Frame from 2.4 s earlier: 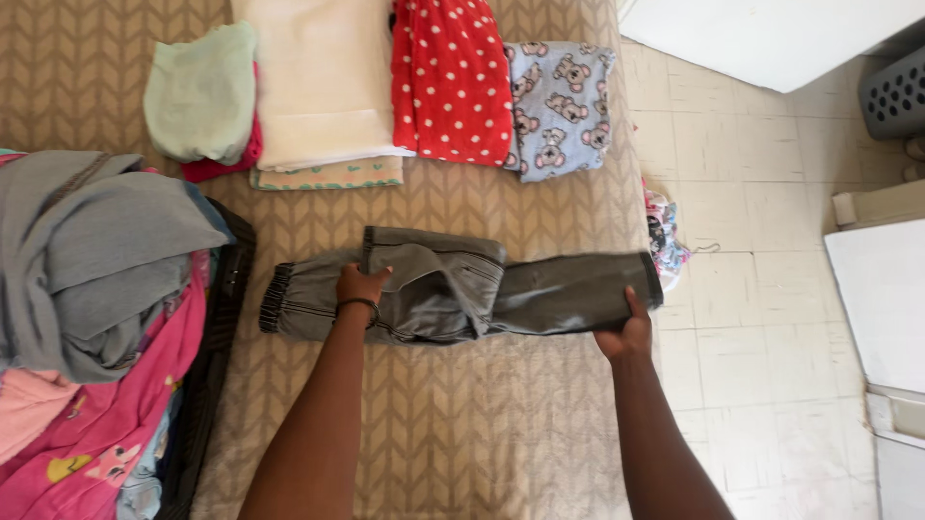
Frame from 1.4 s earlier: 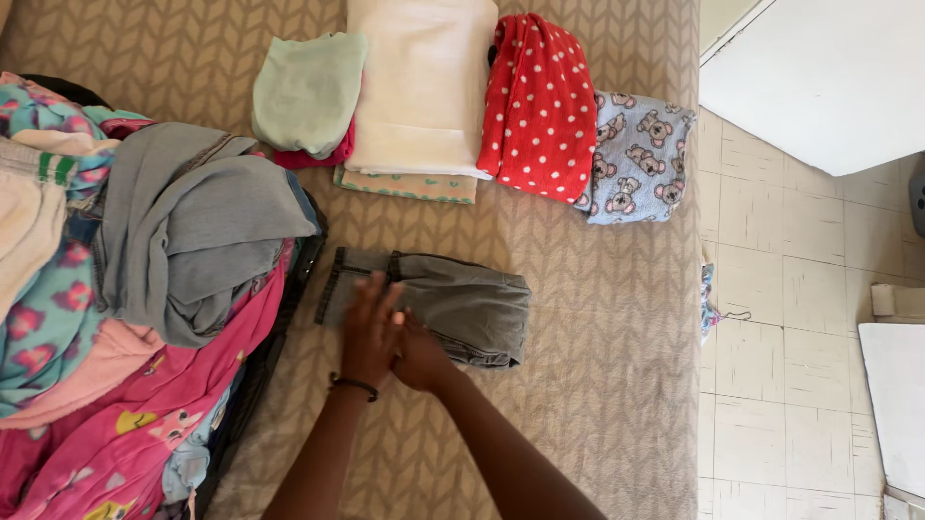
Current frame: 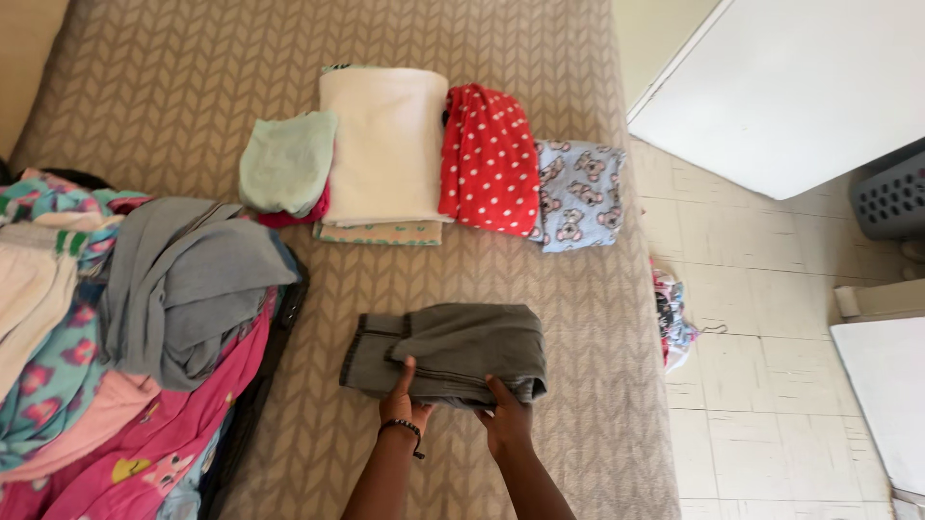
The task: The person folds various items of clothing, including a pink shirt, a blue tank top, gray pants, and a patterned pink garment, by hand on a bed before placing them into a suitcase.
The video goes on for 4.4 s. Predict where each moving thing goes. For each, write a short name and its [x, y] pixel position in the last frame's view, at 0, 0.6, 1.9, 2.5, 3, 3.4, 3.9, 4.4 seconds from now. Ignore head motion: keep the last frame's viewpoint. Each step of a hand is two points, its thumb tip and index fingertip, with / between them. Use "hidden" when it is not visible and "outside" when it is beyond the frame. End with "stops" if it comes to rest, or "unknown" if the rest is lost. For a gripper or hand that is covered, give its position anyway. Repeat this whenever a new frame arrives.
dark gray pants: [448, 352] [542, 119] [549, 94] stops
cream sweatpants: [29, 296] [29, 296] [29, 296] [29, 296] outside [397, 392] [493, 498] [430, 517]
left hand: [401, 360]/[409, 367] [495, 141]/[477, 136] [320, 268]/[333, 258] [33, 495]/[71, 471] outside outside/[385, 517] [287, 488]/[280, 470] [350, 484]/[379, 460]
right hand: [490, 377]/[505, 374] [597, 147]/[601, 145] [496, 210]/[476, 205] [289, 419]/[258, 420] [310, 392]/[279, 380] [333, 393]/[301, 372] [463, 471]/[414, 436] outside/[439, 499]

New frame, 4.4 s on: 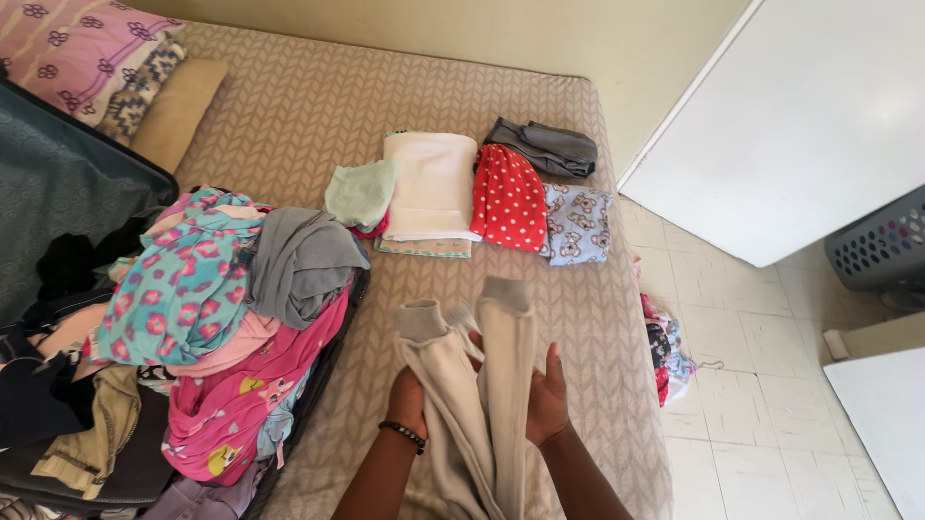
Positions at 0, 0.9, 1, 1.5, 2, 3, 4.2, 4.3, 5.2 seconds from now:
cream sweatpants: [474, 412] [454, 376] [456, 382] [458, 388] [474, 349] [478, 369] [577, 231] [582, 197] [541, 144]
left hand: [425, 355]/[442, 350] [405, 339]/[427, 328] [386, 339]/[406, 326] [406, 335]/[395, 330] [462, 347]/[459, 336] [419, 337]/[426, 332] [482, 254]/[483, 249] [481, 253]/[482, 249] [447, 239]/[450, 238]
right hand: [554, 345]/[487, 335] [497, 353]/[502, 338] [522, 351]/[520, 335] [526, 334]/[534, 331] [486, 341]/[499, 328] [559, 328]/[555, 313] [620, 231]/[610, 233] [628, 187]/[618, 187] [522, 214]/[509, 215]

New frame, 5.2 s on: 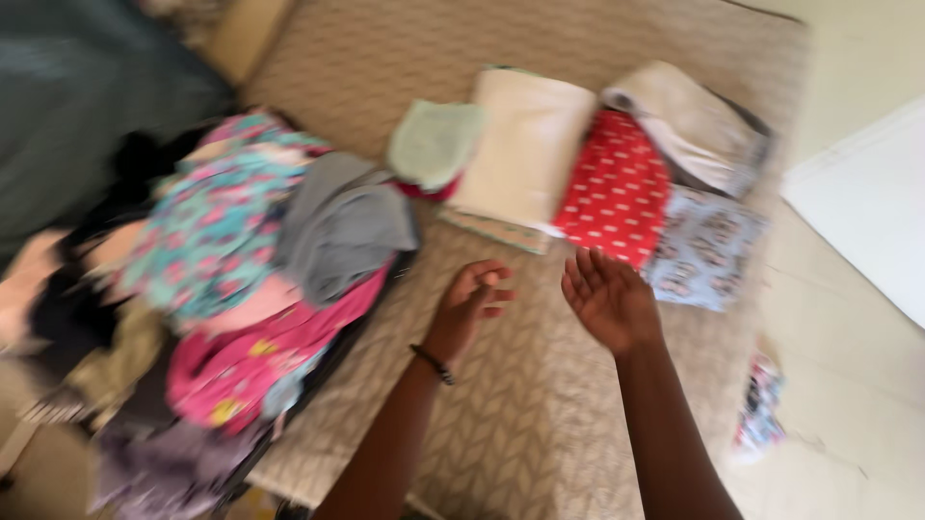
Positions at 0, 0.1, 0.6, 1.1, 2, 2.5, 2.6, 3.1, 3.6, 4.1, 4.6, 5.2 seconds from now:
gray jeans with blue waistband: [343, 227] [343, 227] [343, 227] [353, 219] [513, 502] [462, 456] [469, 449] [505, 466] [505, 517] [493, 470] [505, 475] [500, 450]
left hand: [490, 277]/[499, 267] [472, 296]/[483, 284] [326, 327]/[343, 313] [331, 235]/[300, 243] [440, 440]/[467, 436] [369, 409]/[406, 376] [369, 430]/[406, 392] [448, 422]/[440, 385] [508, 474]/[511, 407] [403, 390]/[440, 331] [458, 425]/[479, 406] [402, 377]/[445, 358]
right hand: [611, 258]/[592, 252] [573, 284]/[554, 277] [417, 350]/[395, 342] [414, 382]/[393, 368] outside/[513, 461] outside/[592, 460] [593, 505]/[599, 458] [627, 472]/[648, 471] [568, 501]/[568, 450] [573, 499]/[563, 416] [631, 479]/[638, 381] [625, 497]/[632, 404]

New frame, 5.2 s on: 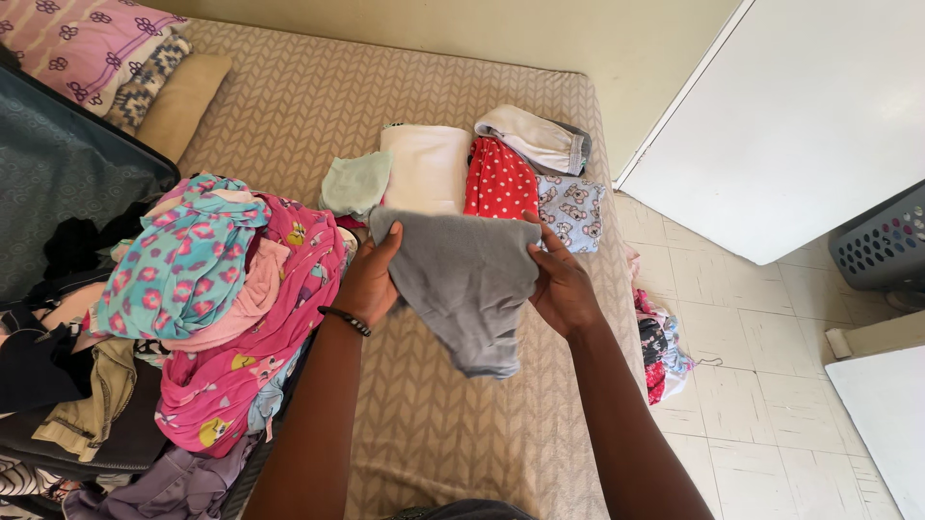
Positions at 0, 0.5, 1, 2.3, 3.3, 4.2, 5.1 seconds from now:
gray jeans with blue waistband: [465, 282] [460, 295] [476, 317] [530, 256] [551, 193] [615, 205] [504, 274]
left hand: [392, 226]/[415, 224] [402, 237]/[423, 233] [430, 286]/[441, 275] [505, 333]/[508, 306] [435, 348]/[473, 373] [378, 252]/[388, 240] [489, 262]/[507, 248]
right hand: [533, 245]/[525, 214] [510, 268]/[512, 239] [510, 278]/[510, 226] [579, 286]/[538, 262] [621, 206]/[575, 176] [735, 233]/[700, 194] [489, 319]/[503, 273]

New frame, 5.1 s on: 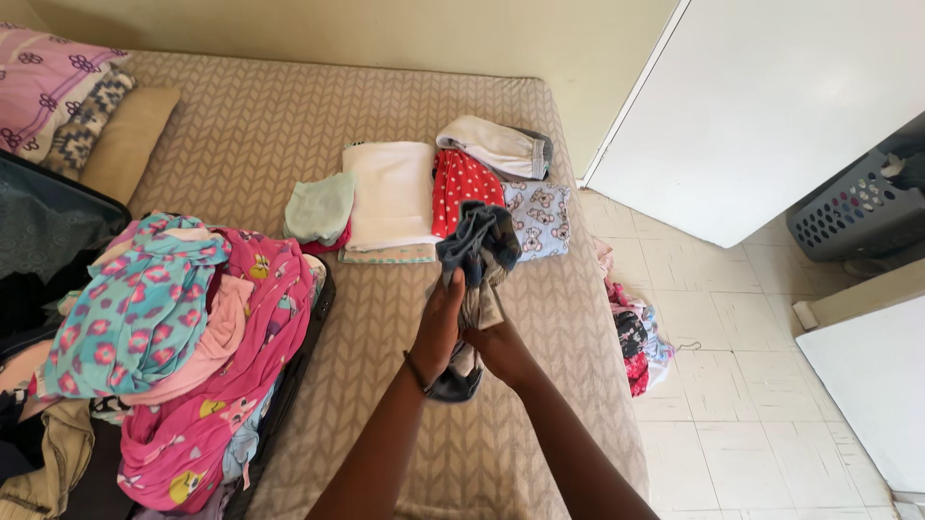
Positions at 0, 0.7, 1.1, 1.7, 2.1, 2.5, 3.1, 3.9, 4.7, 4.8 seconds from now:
gray jeans with blue waistband: [474, 282] [475, 290] [481, 235] [505, 260] [498, 251] [503, 136] [491, 129] stops
turquoise garment with pink leopard spots: [133, 308] [133, 308] [133, 308] [133, 308] [133, 308] [133, 308] [133, 308] [171, 306] [316, 274] [402, 329]
left hand: [455, 273]/[474, 255] [412, 256]/[430, 253] [489, 268]/[465, 228] [446, 306]/[439, 304] [414, 276]/[421, 274] [425, 127]/[429, 126] [364, 233]/[375, 234] [149, 375]/[149, 379] [308, 311]/[296, 268] [406, 361]/[411, 323]
right hand: [464, 328]/[474, 280] [521, 262]/[511, 256] [511, 256]/[488, 246] [548, 251]/[532, 237] [575, 234]/[566, 230] [580, 142]/[572, 144] [540, 204]/[529, 207] [362, 305]/[351, 310] [390, 294]/[373, 295] [389, 303]/[368, 303]

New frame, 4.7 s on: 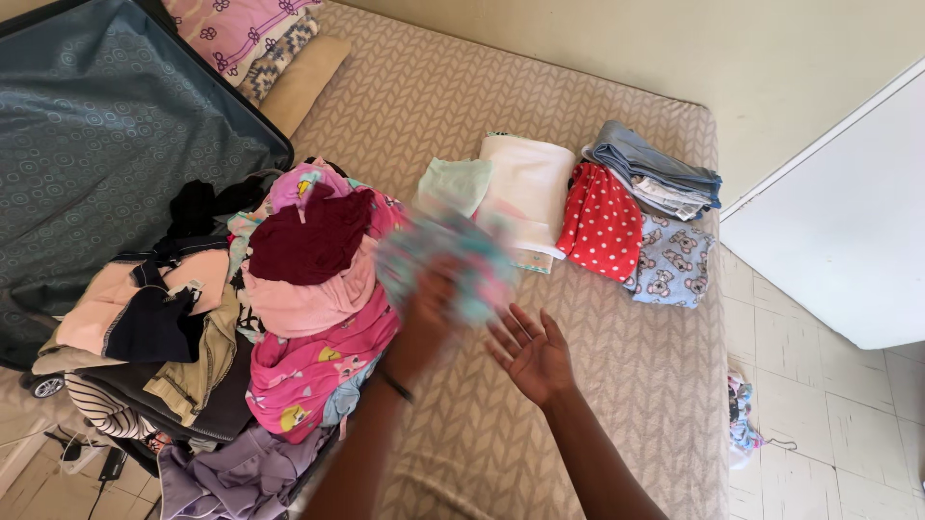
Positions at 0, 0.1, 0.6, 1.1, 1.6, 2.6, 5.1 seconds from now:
turquoise garment with pink leopard spots: [445, 263] [512, 344] [564, 384] [533, 398] [527, 395] [552, 406] [611, 204]
maroon garment: [308, 238] [308, 238] [308, 238] [308, 238] [308, 238] [308, 238] [380, 243]
left hand: [455, 309]/[460, 265] [540, 393]/[556, 356] [491, 391]/[508, 381] [497, 388]/[509, 362] [474, 380]/[491, 349] [526, 337]/[529, 328] [441, 289]/[441, 268]
right hand: [531, 314]/[510, 308] [529, 324]/[505, 316] [596, 395]/[567, 381] [637, 418]/[600, 398] [616, 457]/[596, 400] [605, 390]/[601, 383] [526, 315]/[506, 318]

